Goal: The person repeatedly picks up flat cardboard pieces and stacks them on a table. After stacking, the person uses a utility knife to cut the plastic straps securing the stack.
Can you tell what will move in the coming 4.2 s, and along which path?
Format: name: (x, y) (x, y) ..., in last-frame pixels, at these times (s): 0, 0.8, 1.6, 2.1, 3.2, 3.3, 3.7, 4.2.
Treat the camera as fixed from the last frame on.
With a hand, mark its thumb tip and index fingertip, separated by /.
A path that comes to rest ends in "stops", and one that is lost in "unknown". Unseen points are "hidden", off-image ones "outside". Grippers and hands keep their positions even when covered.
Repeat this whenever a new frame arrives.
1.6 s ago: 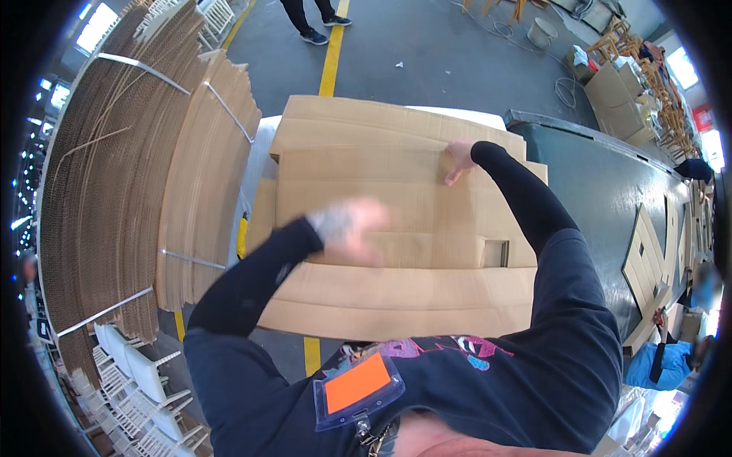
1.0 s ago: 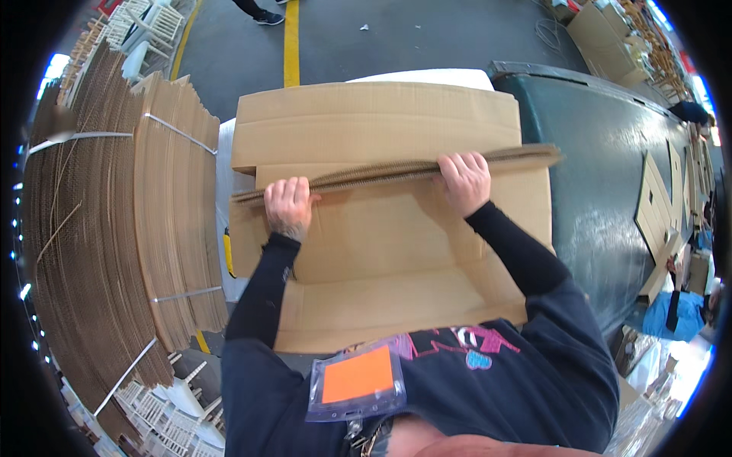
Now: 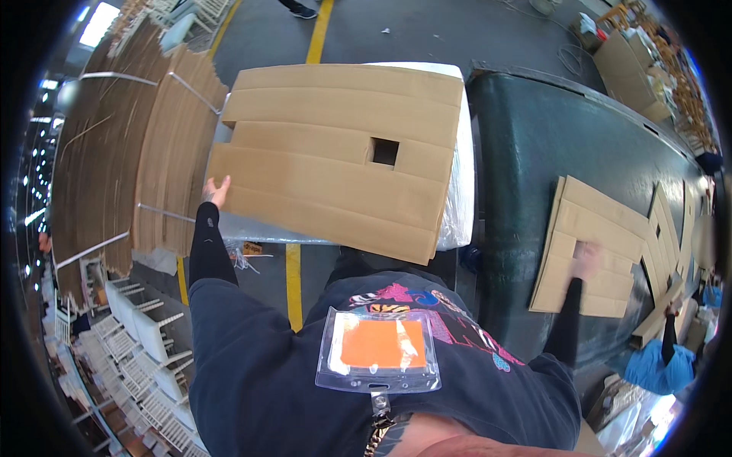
bunch of flat die-cut cardboard sheets: (337, 157) (320, 171) (306, 194) (318, 198) (297, 199) (294, 198) (283, 211) (284, 204)
left hand: (220, 194)/(196, 195) (213, 188)/(209, 204) (246, 241)/(257, 220) (252, 249)/(268, 232) (261, 265)/(259, 263) (260, 269)/(258, 265) (252, 280)/(251, 274) (253, 277)/(251, 274)
right hand: (563, 240)/(568, 237) (436, 211)/(450, 219) (438, 234)/(461, 229) (377, 271)/(367, 250) (268, 205)/(264, 183) (266, 201)/(263, 180) (264, 199)/(264, 168) (267, 192)/(267, 162)

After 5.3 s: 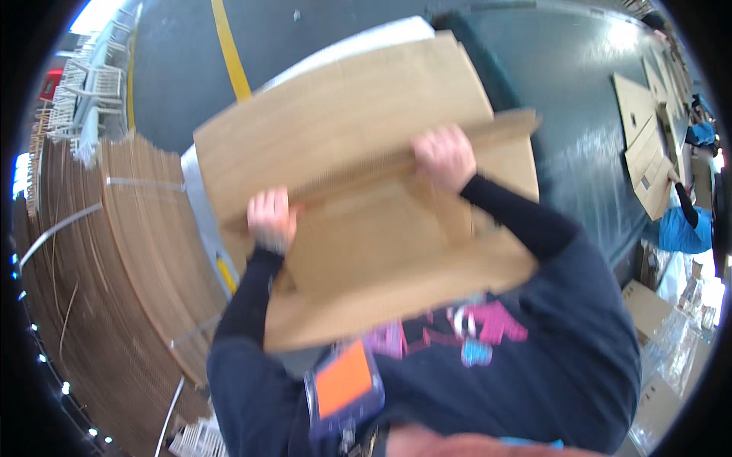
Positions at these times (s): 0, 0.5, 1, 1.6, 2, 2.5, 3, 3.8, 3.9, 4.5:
bunch of flat die-cut cardboard sheets: (383, 228) (518, 144) (636, 179) stops
bunch of flat die-cut cardboard sheets: hidden (325, 199) (375, 165) (348, 159) (354, 175) (364, 188) (374, 199) (363, 215) (365, 214) (352, 219)
left hand: (304, 210)/(287, 193) (194, 216)/(171, 212) (255, 258)/(246, 271) (231, 234)/(225, 246) (231, 254)/(231, 267) (317, 289)/(317, 266) (312, 288)/(317, 266) (355, 295)/(351, 294) (356, 295)/(352, 294) (349, 310)/(346, 306)
right hand: (423, 165)/(420, 150) (591, 87)/(590, 87) (572, 168)/(568, 156) (484, 169)/(502, 162) (506, 175)/(519, 172) (523, 180)/(536, 180) (468, 251)/(457, 228) (333, 239)/(331, 211) (322, 237)/(317, 209) (309, 235)/(291, 213)

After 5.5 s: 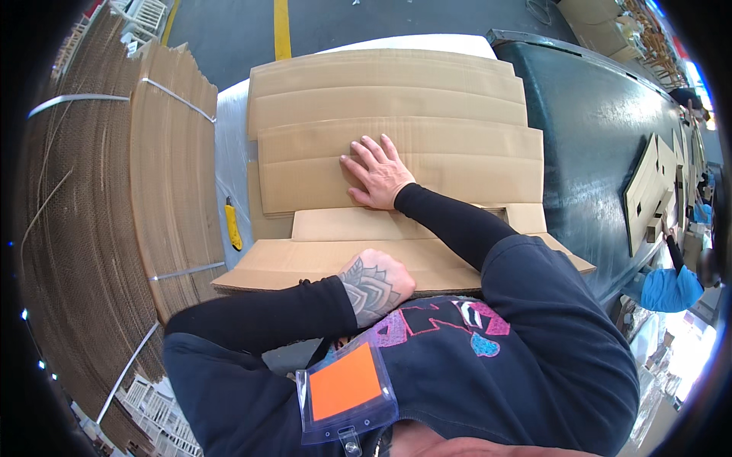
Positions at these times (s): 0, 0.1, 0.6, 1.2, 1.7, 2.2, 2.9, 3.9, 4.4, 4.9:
bunch of flat die-cut cardboard sheets: (398, 206) (401, 207) (414, 197) (435, 190) (443, 196) (596, 137) (643, 186) stops
bunch of flat die-cut cardboard sheets: hidden hidden hidden hidden hidden (416, 143) (411, 147) (417, 144) (413, 150) (427, 166)
left hand: (394, 298)/(387, 291) (393, 299)/(386, 292) (407, 283)/(416, 252) (358, 150)/(344, 121) (371, 150)/(361, 126) (274, 116)/(236, 110) (260, 194)/(234, 206) (250, 179)/(241, 201) (342, 237)/(329, 198) (336, 225)/(350, 199)
right hand: (351, 192)/(344, 158) (355, 186)/(347, 153) (455, 136)/(452, 105) (471, 136)/(466, 108) (470, 138)/(478, 121) (649, 175)/(651, 179) (530, 191)/(531, 184) (535, 177)/(537, 185) (543, 172)/(537, 182) (478, 234)/(486, 201)

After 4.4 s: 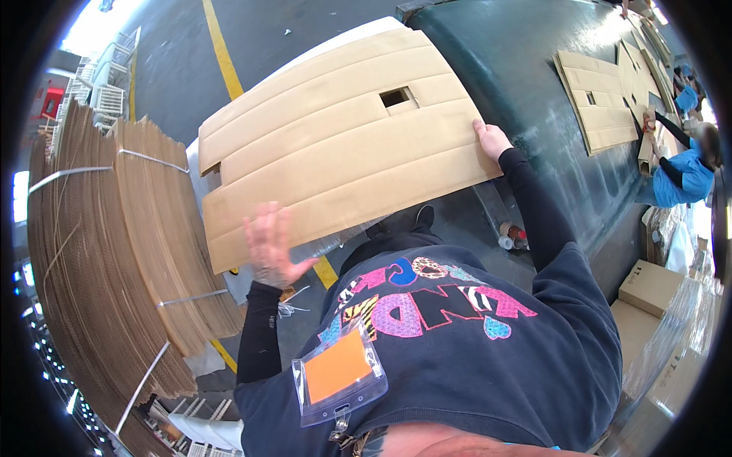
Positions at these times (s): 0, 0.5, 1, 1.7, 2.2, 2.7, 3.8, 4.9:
bunch of flat die-cut cardboard sheets: (343, 149) (338, 156) (324, 164) (305, 181) (285, 180) (285, 200) (325, 184) (341, 140)
left hand: (295, 241)/(268, 209) (289, 233)/(290, 206) (306, 251)/(314, 241) (340, 268)/(338, 263) (325, 269)/(324, 265) (340, 283)/(338, 280) (330, 261)/(332, 240) (287, 172)/(268, 156)
right hand: (468, 116)/(474, 129) (417, 195)/(406, 162) (419, 186)/(414, 185) (288, 213)/(268, 191) (288, 215)/(269, 194) (293, 209)/(278, 182) (335, 148)/(332, 122) (355, 132)/(349, 115)

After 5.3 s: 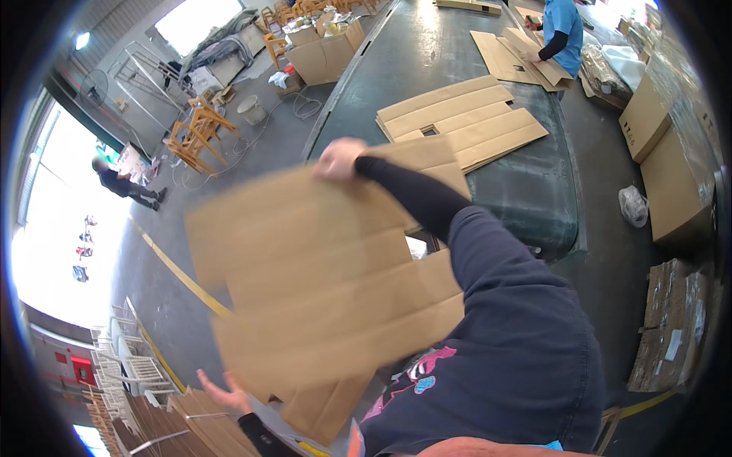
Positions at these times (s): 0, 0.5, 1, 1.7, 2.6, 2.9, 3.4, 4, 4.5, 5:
bunch of flat die-cut cardboard sheets: (332, 268) (420, 95) (418, 115) stops
bunch of flat die-cut cardboard sheets: (326, 406) (321, 335) (317, 333) (320, 329) (320, 340) (324, 339) (331, 351) (344, 343) (350, 346) (352, 355)
left hand: (226, 372)/(197, 370) (322, 393)/(312, 415) (307, 419)/(303, 436) (300, 414)/(308, 426) (291, 424)/(289, 443) (353, 406)/(324, 391) (354, 411)/(337, 394) (368, 398)/(350, 387) (387, 404)/(362, 393) (313, 436)/(331, 436)
right hand: (320, 178)/(329, 173) (492, 96)/(495, 111) (399, 245)/(405, 233) (393, 240)/(409, 237) (389, 240)/(409, 235) (389, 235)/(410, 231) (405, 326)/(366, 322) (419, 323)/(382, 321) (382, 234)/(390, 242) (388, 239)/(383, 236)

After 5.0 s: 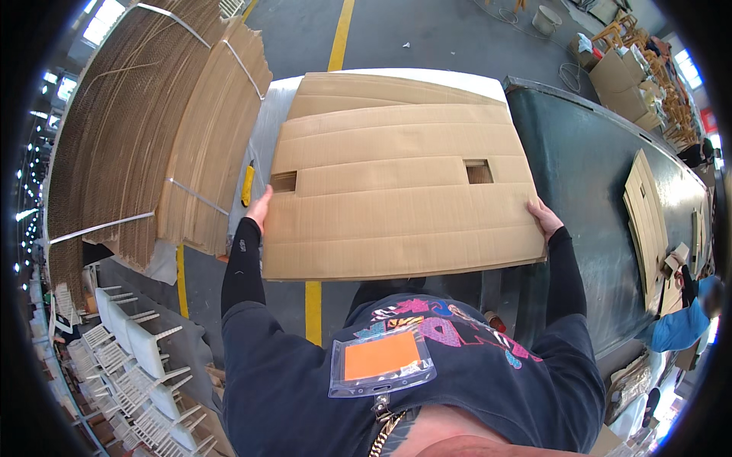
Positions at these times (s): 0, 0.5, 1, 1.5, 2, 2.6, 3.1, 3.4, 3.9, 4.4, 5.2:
bunch of flat die-cut cardboard sheets: (400, 192) (395, 96) (396, 152) (401, 184) (409, 187) (401, 178) (392, 185) (388, 179) (384, 167) (382, 175) (395, 192)
left hand: (272, 181)/(277, 198) (248, 150)/(236, 136) (277, 162)/(261, 159) (356, 236)/(364, 212) (349, 226)/(364, 208) (341, 229)/(345, 224) (360, 241)/(361, 233) (363, 249)/(362, 245) (362, 233)/(359, 231) (364, 241)/(360, 241) (355, 257)/(363, 241)
right hand: (527, 199)/(522, 192) (545, 173)/(553, 154) (516, 193)/(524, 191) (505, 210)/(519, 213) (446, 242)/(447, 219) (455, 238)/(449, 229) (383, 197)/(392, 182) (349, 167)/(351, 142) (352, 168)/(354, 143) (355, 163)/(354, 139) (422, 149)/(430, 121)

